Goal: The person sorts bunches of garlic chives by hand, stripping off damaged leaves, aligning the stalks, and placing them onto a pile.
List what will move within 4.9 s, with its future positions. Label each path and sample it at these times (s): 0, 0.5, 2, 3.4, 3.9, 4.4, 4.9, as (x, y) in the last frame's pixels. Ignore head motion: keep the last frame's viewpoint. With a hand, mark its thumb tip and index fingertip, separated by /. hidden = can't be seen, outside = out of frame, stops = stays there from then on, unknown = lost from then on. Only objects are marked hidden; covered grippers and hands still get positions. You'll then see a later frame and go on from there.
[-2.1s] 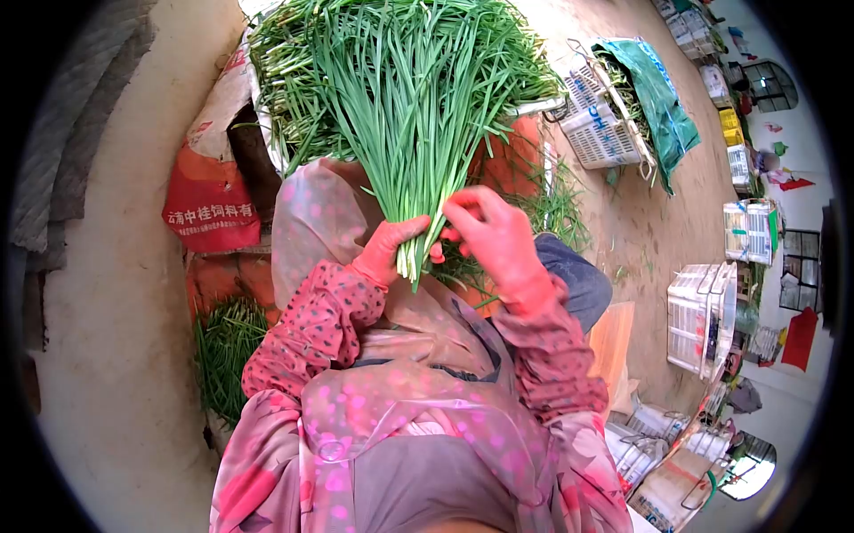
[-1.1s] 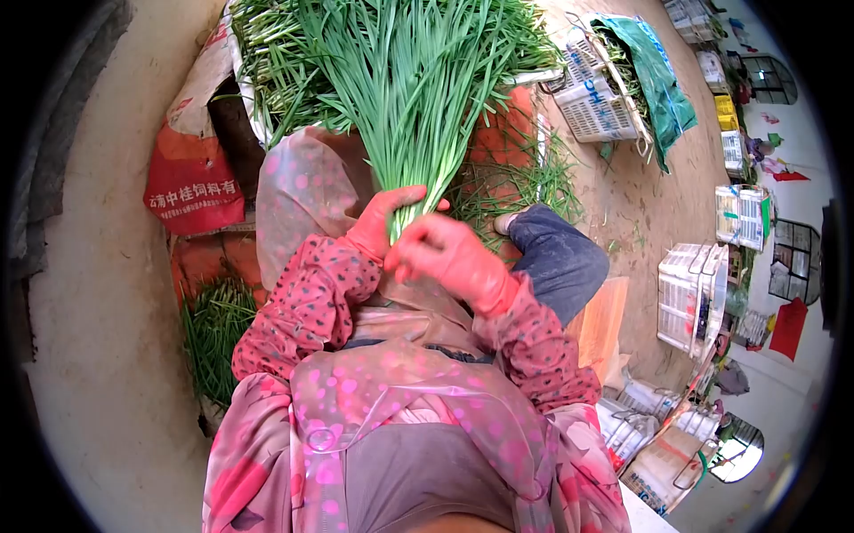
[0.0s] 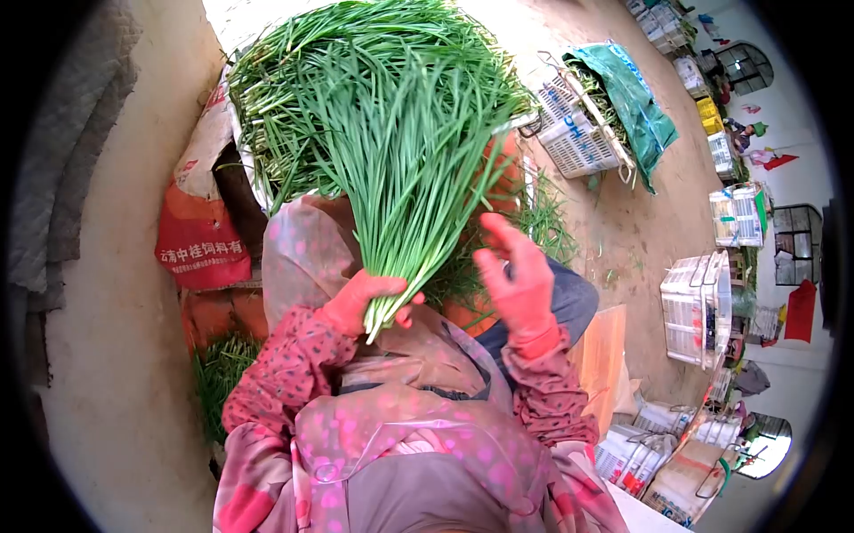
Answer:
bunch of garlic chives: (411, 187) (359, 312) (484, 325) (568, 343) (570, 358) (635, 427) (579, 396)
left hand: (401, 280)/(420, 276) (323, 404)/(342, 375) (464, 254)/(488, 245) (495, 242)/(507, 250) (554, 313)/(550, 298) (527, 325)/(522, 323) (471, 298)/(463, 298)
right hand: (480, 254)/(494, 221) (402, 273)/(402, 228) (496, 301)/(510, 274) (562, 365)/(538, 332) (570, 373)/(543, 344) (616, 440)/(629, 434) (575, 401)/(578, 403)

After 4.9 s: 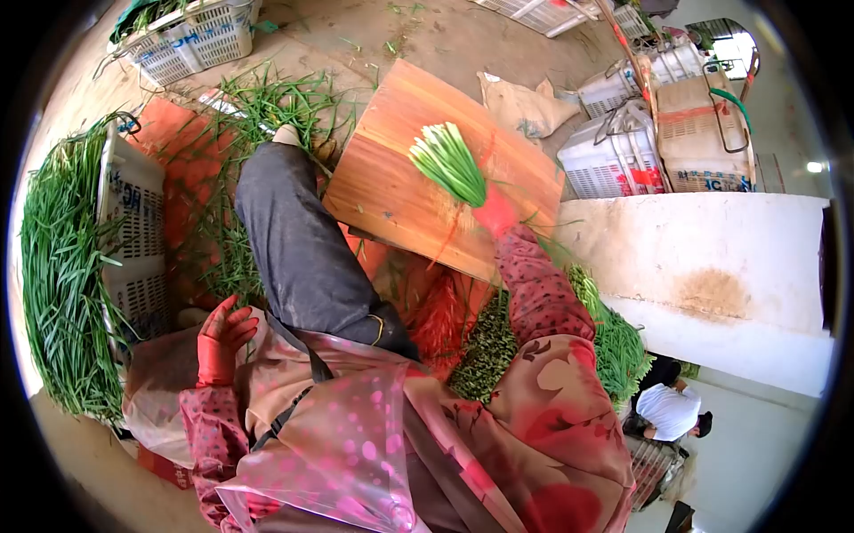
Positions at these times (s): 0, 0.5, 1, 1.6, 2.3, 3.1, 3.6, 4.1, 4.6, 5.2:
bunch of garlic chives: (470, 184) (475, 171) (435, 212) hidden hidden hidden hidden hidden hidden hidden
bunch of garlic chives: hidden hidden hidden (293, 493) (295, 477) (291, 481) (260, 529) (216, 512) (201, 514) (177, 514)
left hand: (217, 309)/(232, 298) (224, 314)/(234, 304) (222, 351)/(212, 332) (287, 472)/(281, 493) (292, 454)/(270, 472) (281, 486)/(278, 490) (253, 525)/(243, 520) (219, 494)/(207, 488) outside/(253, 532) (180, 503)/(159, 468)
right hand: (470, 196)/(478, 190) (479, 195)/(490, 167) (416, 149)/(416, 112) (312, 101)/(319, 91) (305, 149)/(322, 138) (320, 97)/(329, 73) (218, 508)/(184, 507) (204, 513)/(191, 499) (119, 495)/(110, 477) (216, 514)/(188, 523)

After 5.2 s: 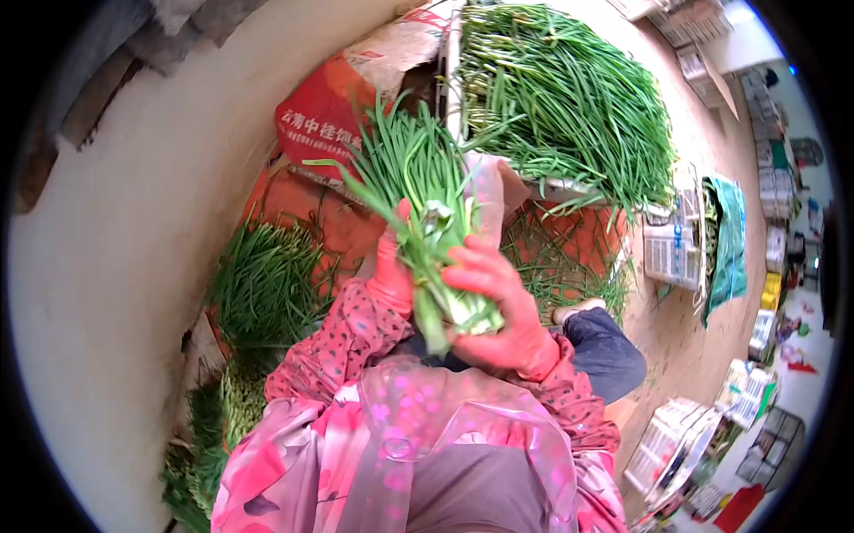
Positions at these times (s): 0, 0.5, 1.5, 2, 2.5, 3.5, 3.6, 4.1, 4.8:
bunch of garlic chives: (427, 220) (588, 214) (578, 249) (583, 272) (558, 310) (457, 306) (461, 304) (472, 315) (482, 279)
left hand: (399, 202)/(463, 203) (575, 269)/(577, 229) (541, 280)/(542, 270) (572, 281)/(559, 315) (556, 272)/(555, 253) (397, 390)/(406, 367) (397, 388)/(404, 363) (406, 384)/(414, 356) (413, 352)/(420, 326)
right hand: (453, 330)/(454, 274) (621, 228)/(575, 187) (586, 264)/(582, 257) (560, 264)/(558, 257) (531, 334)/(550, 305) (549, 288)/(551, 285) (576, 291)/(569, 291) (512, 292)/(522, 289) (538, 302)/(528, 303)

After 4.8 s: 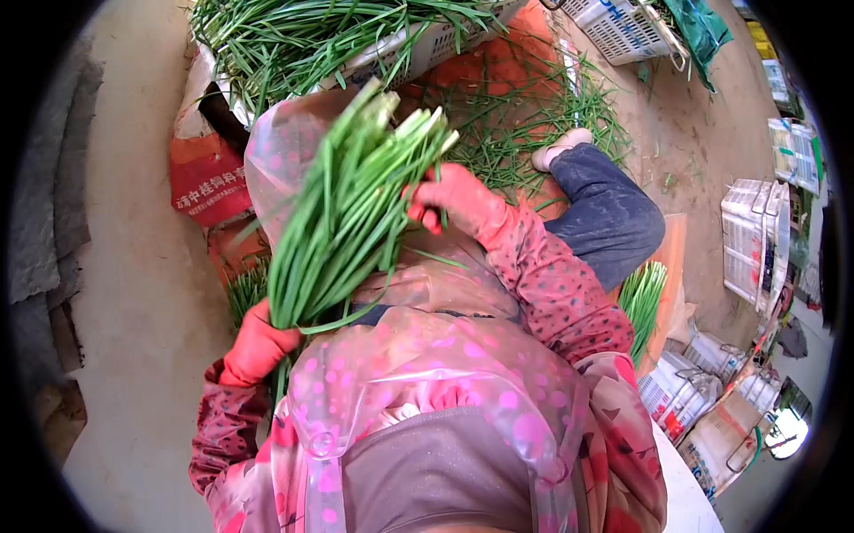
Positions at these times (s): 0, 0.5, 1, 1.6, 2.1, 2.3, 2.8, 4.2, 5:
bunch of garlic chives: (344, 213) (345, 191) (347, 216) (360, 218) (358, 229) (367, 227) (365, 232) (360, 230) (348, 240)
left hand: (311, 328)/(309, 301) (283, 282)/(271, 232) (288, 298)/(282, 243) (313, 317)/(302, 246) (318, 318)/(308, 249) (315, 317)/(308, 248) (309, 312)/(300, 246) (314, 311)/(300, 253) (312, 327)/(296, 267)
right hand: (406, 195)/(405, 201) (404, 162)/(399, 172) (379, 157)/(408, 141) (479, 120)/(486, 120) (401, 147)/(411, 145) (488, 104)/(486, 117) (426, 191)/(423, 175) (422, 179)/(428, 181) (397, 185)/(405, 176)

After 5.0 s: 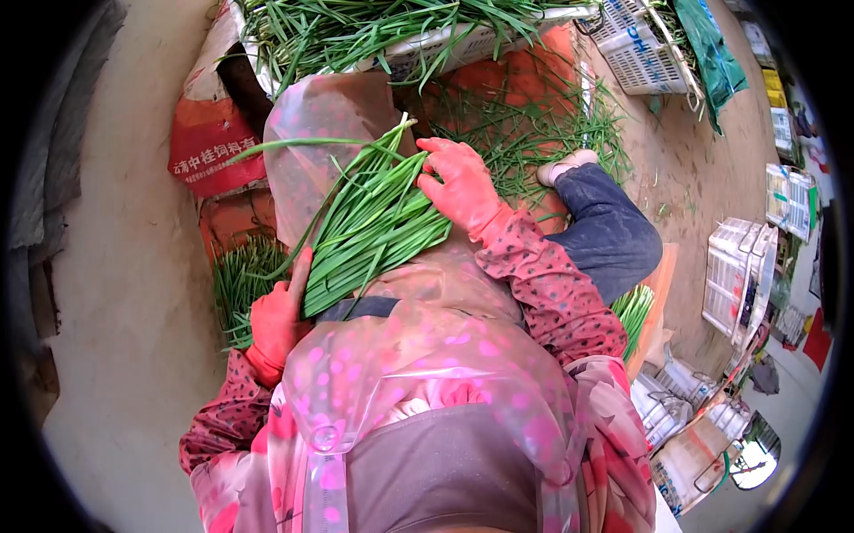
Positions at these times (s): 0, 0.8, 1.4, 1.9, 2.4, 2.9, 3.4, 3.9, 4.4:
bunch of garlic chives: (363, 229) (374, 234) (379, 226) (384, 226) (375, 224) (382, 225) (377, 234) (402, 232) (414, 239)
left hand: (313, 315)/(307, 251) (313, 320)/(309, 262) (317, 321)/(312, 263) (318, 318)/(317, 261) (321, 320)/(313, 260) (320, 322)/(311, 259) (365, 160)/(351, 103) (442, 213)/(437, 180) (440, 225)/(441, 197)
right hand: (422, 180)/(431, 173) (568, 161)/(580, 159) (504, 129)/(499, 138) (478, 133)/(472, 137) (425, 195)/(431, 186) (482, 199)/(468, 199) (449, 120)/(426, 107) (481, 118)/(450, 107) (497, 146)/(479, 145)

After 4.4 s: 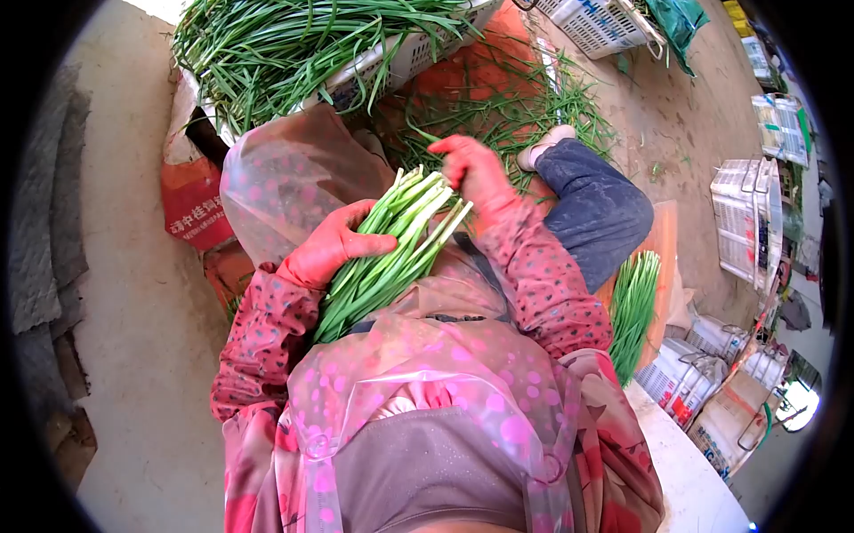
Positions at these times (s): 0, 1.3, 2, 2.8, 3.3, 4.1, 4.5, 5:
bunch of garlic chives: (380, 260) (381, 262) (382, 257) (378, 260) (388, 263) (352, 280) (364, 281) (363, 286)
left hand: (397, 243)/(401, 213) (395, 220)/(405, 215) (398, 226)/(401, 209) (402, 210)/(407, 201) (401, 244)/(383, 231) (368, 43)/(366, 10) (392, 207)/(383, 200) (407, 208)/(389, 206)
right hand: (454, 148)/(436, 151) (460, 170)/(453, 148) (496, 149)/(501, 133) (406, 166)/(400, 141) (409, 167)/(408, 166) (415, 175)/(413, 176) stops

